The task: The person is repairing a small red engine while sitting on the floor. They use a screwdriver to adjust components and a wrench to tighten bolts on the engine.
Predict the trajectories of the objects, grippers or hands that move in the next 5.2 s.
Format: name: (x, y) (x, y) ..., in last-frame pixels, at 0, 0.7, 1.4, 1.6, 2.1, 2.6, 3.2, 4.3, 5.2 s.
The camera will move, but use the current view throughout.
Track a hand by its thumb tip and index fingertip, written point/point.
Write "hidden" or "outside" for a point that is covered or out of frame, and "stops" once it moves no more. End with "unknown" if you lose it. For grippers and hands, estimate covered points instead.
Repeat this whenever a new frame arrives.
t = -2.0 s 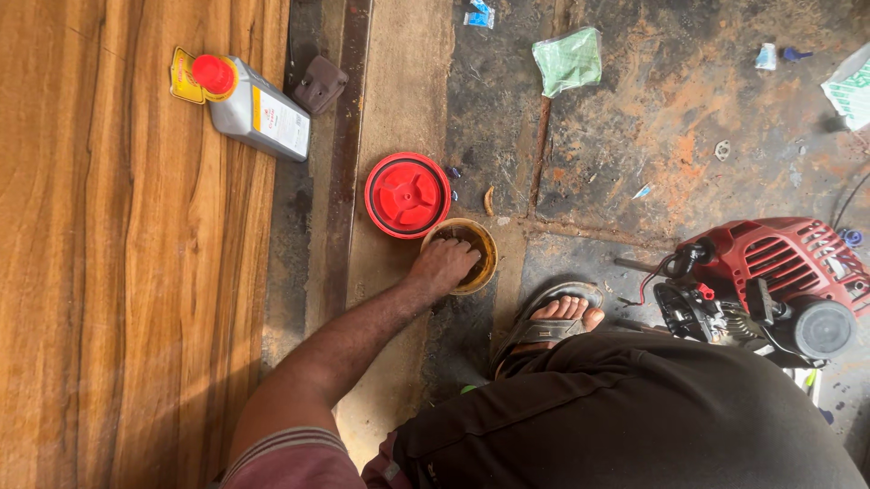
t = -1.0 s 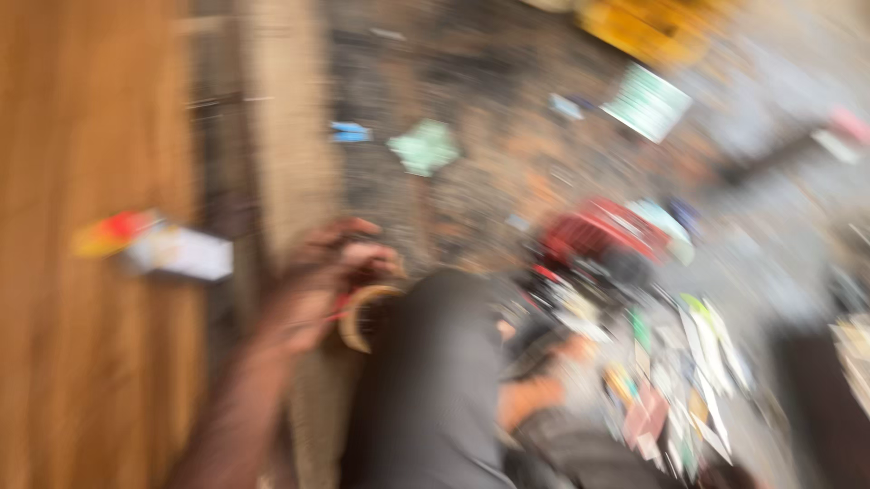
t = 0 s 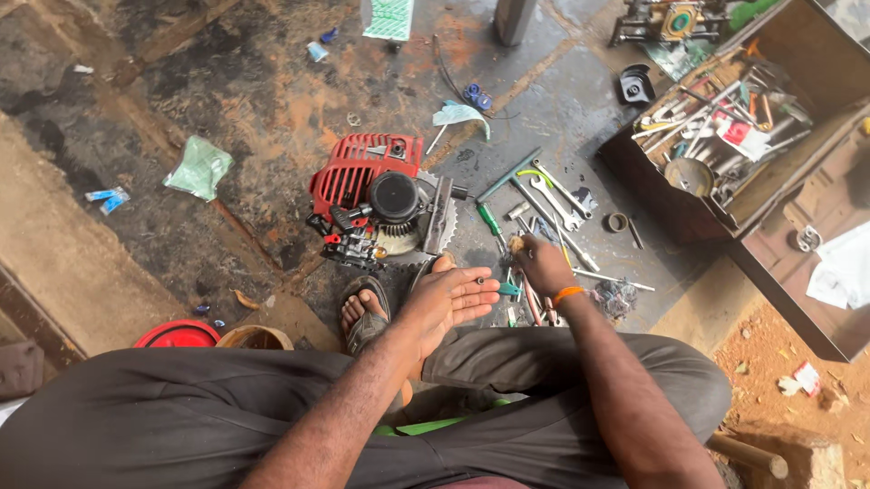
black rubber mounting foot: hidden (488, 281) (505, 272) (507, 271) (500, 292) (491, 283) hidden (494, 276) (457, 242)
small orange-brown wrapper: (518, 246) (497, 289) (517, 264) (511, 266) (505, 292) (500, 289) (505, 274) (479, 259) hidden
left hand: (463, 269)/(487, 273) (485, 289)/(494, 291) (487, 269)/(502, 266) (489, 276)/(499, 279) (490, 286)/(498, 292) (488, 290)/(489, 293) (448, 275)/(451, 272) (438, 258)/(440, 251) (433, 250)/(439, 249)
right hand: (508, 244)/(513, 235) (491, 290)/(498, 292) (523, 273)/(519, 269) (510, 276)/(513, 265) (501, 292)/(505, 283) (497, 297)/(491, 278) (496, 281)/(496, 271) (503, 274)/(498, 266) (464, 250)/(464, 233)

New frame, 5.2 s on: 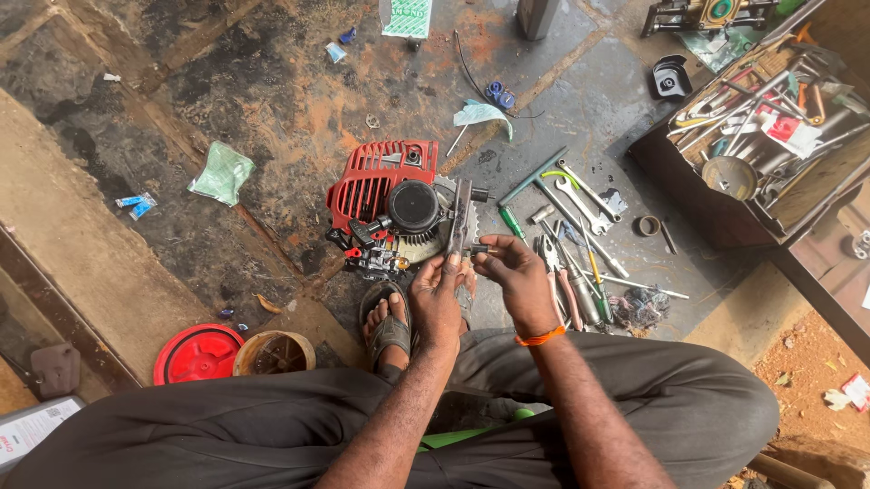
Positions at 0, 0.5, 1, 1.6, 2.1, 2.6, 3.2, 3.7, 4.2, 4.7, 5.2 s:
right hand: (486, 257)/(485, 240) (477, 257)/(475, 249) (479, 248)/(471, 249) (482, 246)/(476, 263) (489, 235)/(481, 263) (484, 238)/(478, 258) (482, 239)/(476, 262) (478, 242)/(476, 255) (481, 232)/(479, 266) (478, 233)/(475, 258) (468, 238)/(462, 255)

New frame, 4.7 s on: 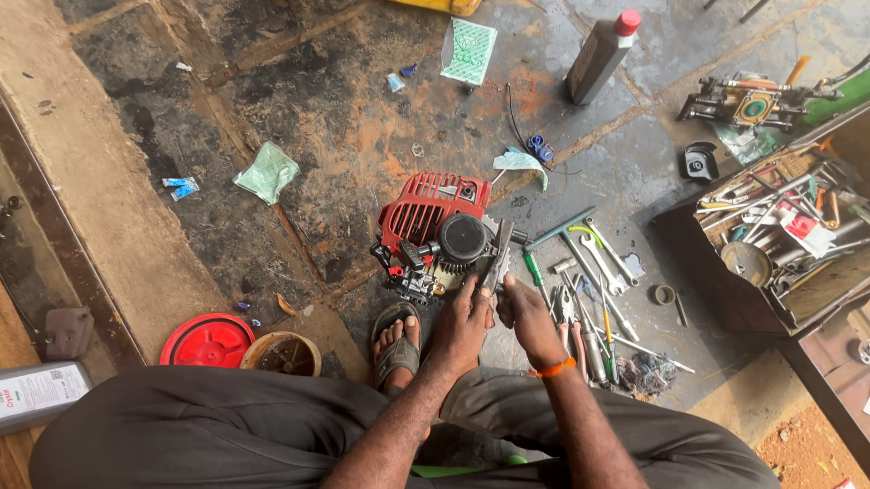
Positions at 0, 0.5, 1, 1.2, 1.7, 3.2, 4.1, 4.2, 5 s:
small steel wrench: (612, 251) (612, 251) (612, 251) (612, 251) (615, 256) (453, 309) (470, 302) stops
left hand: (487, 292)/(487, 282) (482, 295)/(486, 287) (489, 314)/(475, 290) (497, 383)/(490, 349) (307, 305)/(282, 276) (457, 326)/(461, 322) (471, 310)/(469, 288) (471, 308)/(470, 289) (476, 307)/(483, 291)
right hand: (507, 274)/(499, 297) (496, 277)/(485, 291) (604, 295)/(621, 295) (633, 335)/(662, 336) (637, 295)/(641, 287) (510, 344)/(502, 337) (498, 295)/(494, 289) stops

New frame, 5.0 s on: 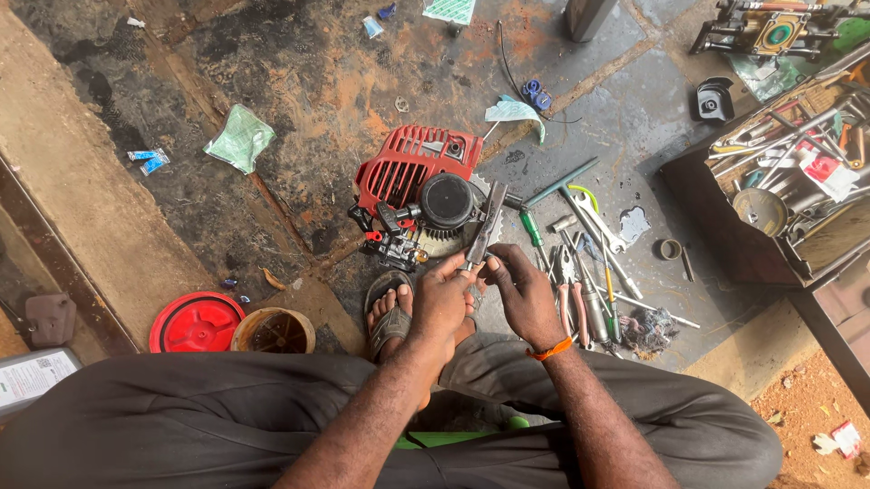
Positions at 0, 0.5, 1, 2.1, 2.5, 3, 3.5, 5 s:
small steel wrench: (466, 268) (468, 270) (468, 264) hidden hidden hidden (476, 299) (214, 283)
left hand: (470, 272)/(477, 254) (469, 273)/(469, 260) (472, 267)/(468, 255) (474, 274)/(471, 257) (480, 276)/(472, 261) (460, 264)/(449, 243) (475, 290)/(464, 281) (320, 148)/(324, 146)
right hand: (492, 262)/(489, 253) (488, 256)/(492, 258) (498, 175)/(503, 167) (490, 180)/(484, 199) (492, 179)/(488, 196) (510, 172)/(521, 170) (480, 330)/(469, 329) (506, 252)/(502, 237)

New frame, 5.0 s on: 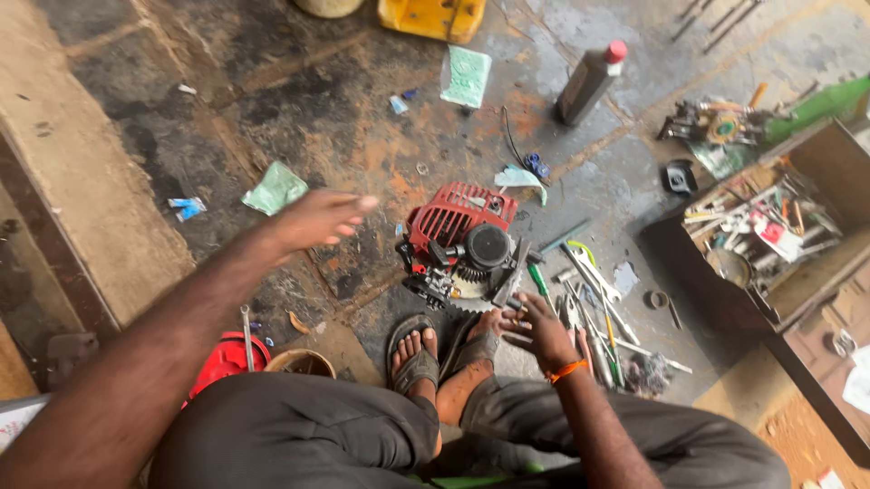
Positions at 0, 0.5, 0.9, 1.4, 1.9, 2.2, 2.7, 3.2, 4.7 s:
small red engine: (462, 244) (461, 250) (479, 259) (463, 240) (443, 227) (450, 235) (447, 233) (435, 235) (431, 225)
black rubber mounting foot: hidden (506, 303) (527, 303) hidden hidden hidden hidden hidden hidden
black starter cord handle: (439, 254) (439, 254) (439, 254) (439, 254) (455, 272) (465, 283) (484, 264) hidden hidden
left hand: (366, 204)/(360, 203) (443, 211)/(418, 211) (461, 245)/(429, 230) (454, 230)/(409, 206) (464, 236)/(421, 174) (481, 238)/(438, 182) (481, 242)/(429, 191) (465, 229)/(409, 184) (465, 197)/(412, 167)
right hand: (520, 300)/(513, 287) (498, 295)/(486, 278) (492, 297)/(473, 297) (537, 249)/(529, 248) (515, 281)/(509, 272) (437, 293)/(452, 258) (476, 232)/(467, 259) (455, 266)/(445, 302) (447, 270)/(431, 299)

